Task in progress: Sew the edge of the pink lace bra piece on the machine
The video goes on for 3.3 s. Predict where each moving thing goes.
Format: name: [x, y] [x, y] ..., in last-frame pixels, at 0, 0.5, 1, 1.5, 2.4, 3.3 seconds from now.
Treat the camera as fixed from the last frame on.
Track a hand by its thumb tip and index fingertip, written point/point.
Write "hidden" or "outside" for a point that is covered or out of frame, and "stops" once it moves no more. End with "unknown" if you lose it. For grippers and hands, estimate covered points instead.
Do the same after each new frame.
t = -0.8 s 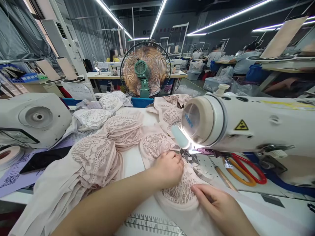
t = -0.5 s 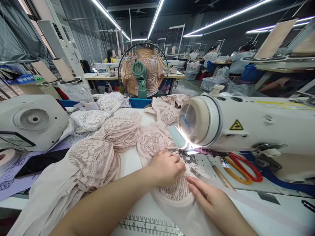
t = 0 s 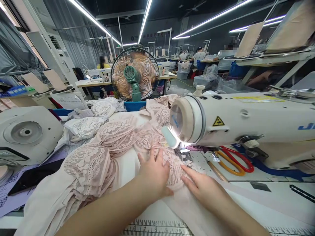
pink lace bra piece: [171, 167] [169, 166] [165, 157] [163, 148] [158, 143] [157, 140]
left hand: [176, 196]/[169, 161] [168, 188]/[165, 157] [164, 170]/[163, 149] [160, 158]/[160, 143] [183, 187]/[182, 173] [171, 173]/[182, 172]
right hand: [185, 175]/[181, 166] [188, 179]/[181, 167] [188, 177]/[180, 167] [189, 178]/[181, 169] [200, 204]/[189, 191] [191, 182]/[182, 170]

